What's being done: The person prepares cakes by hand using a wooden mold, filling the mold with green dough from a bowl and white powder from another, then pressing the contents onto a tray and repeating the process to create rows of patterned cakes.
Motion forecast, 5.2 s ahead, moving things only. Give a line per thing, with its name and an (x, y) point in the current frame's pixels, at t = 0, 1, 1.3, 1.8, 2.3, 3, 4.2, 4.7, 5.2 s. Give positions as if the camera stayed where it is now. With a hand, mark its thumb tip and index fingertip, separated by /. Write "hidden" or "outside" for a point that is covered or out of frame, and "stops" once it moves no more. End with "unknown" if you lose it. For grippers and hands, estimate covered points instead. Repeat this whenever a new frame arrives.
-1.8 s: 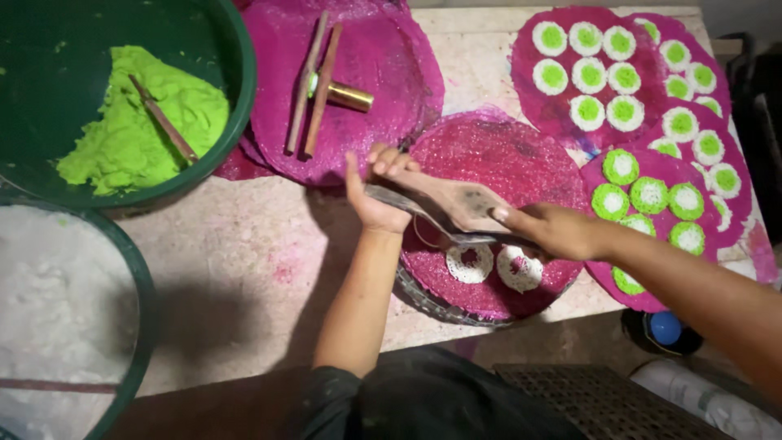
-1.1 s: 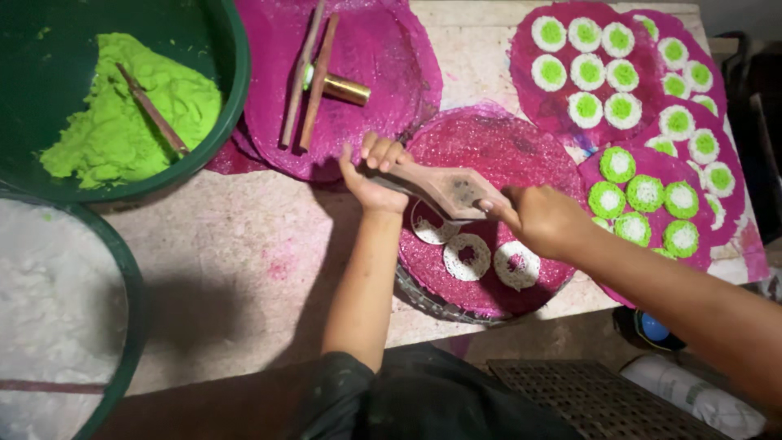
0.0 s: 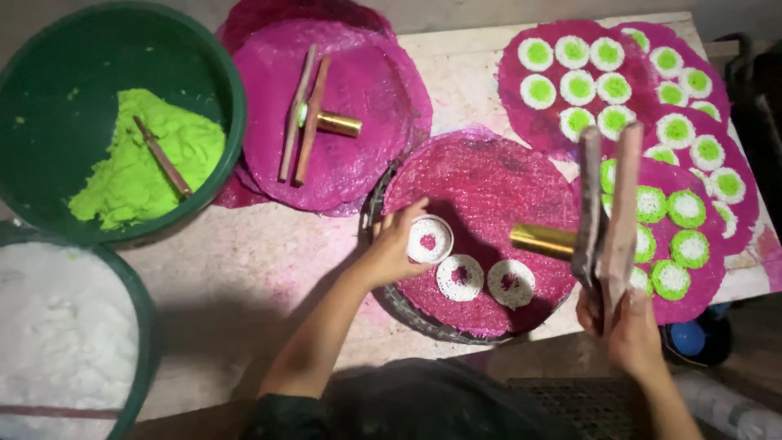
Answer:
wooden dough press with brass nozzle and pale pink plunger: (599, 244) (357, 392) outside outside outside outside outside outside outside
thin white ring mold: (429, 240) (417, 184) stops
long dark wooden spatula: (51, 412) (51, 412) (51, 412) (51, 412) outside outside outside outside outside
left hand: (432, 268)/(424, 199) (398, 410)/(408, 323) (188, 404)/(209, 334) outside outside outside outside outside outside
right hand: (642, 288)/(590, 303) outside outside outside outside outside outside outside outside

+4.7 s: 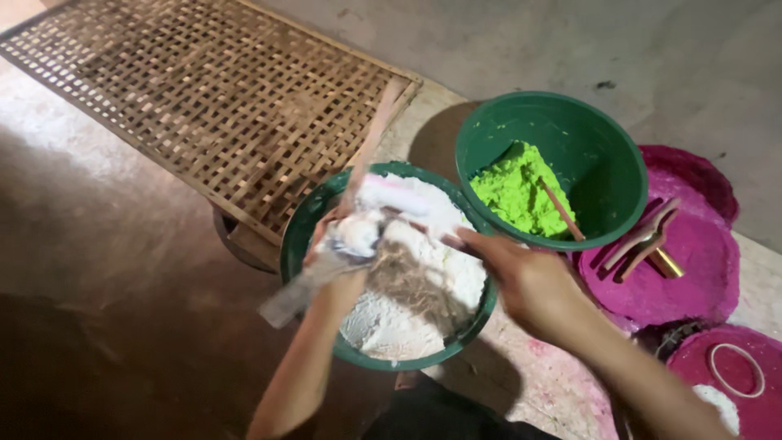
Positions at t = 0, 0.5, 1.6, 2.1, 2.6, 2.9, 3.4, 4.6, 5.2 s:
wooden dough press with brass nozzle and pale pink plunger: (349, 232) (377, 222) (363, 259) (351, 253) (351, 252) (348, 238) (333, 226) outside outside
long dark wooden spatula: (470, 247) (456, 263) (497, 269) (494, 266) (499, 262) (432, 280) (432, 298) (349, 291) (349, 291)
round woven tray with pink mesh liner: (727, 389) (727, 389) (727, 389) (727, 389) (727, 389) (727, 389) (727, 389) (727, 389) outside
left hand: (382, 253)/(372, 224) (390, 221)/(375, 191) (382, 276)/(385, 264) (372, 265)/(365, 238) (370, 266)/(356, 229) (366, 238)/(347, 219) (352, 228)/(325, 201) outside (707, 399)/(704, 375)
right hand: (493, 276)/(463, 240) (461, 284)/(443, 248) (466, 292)/(444, 272) (458, 281)/(442, 269) (458, 277)/(437, 257) (423, 286)/(405, 250) (428, 309)/(412, 281) outside outside

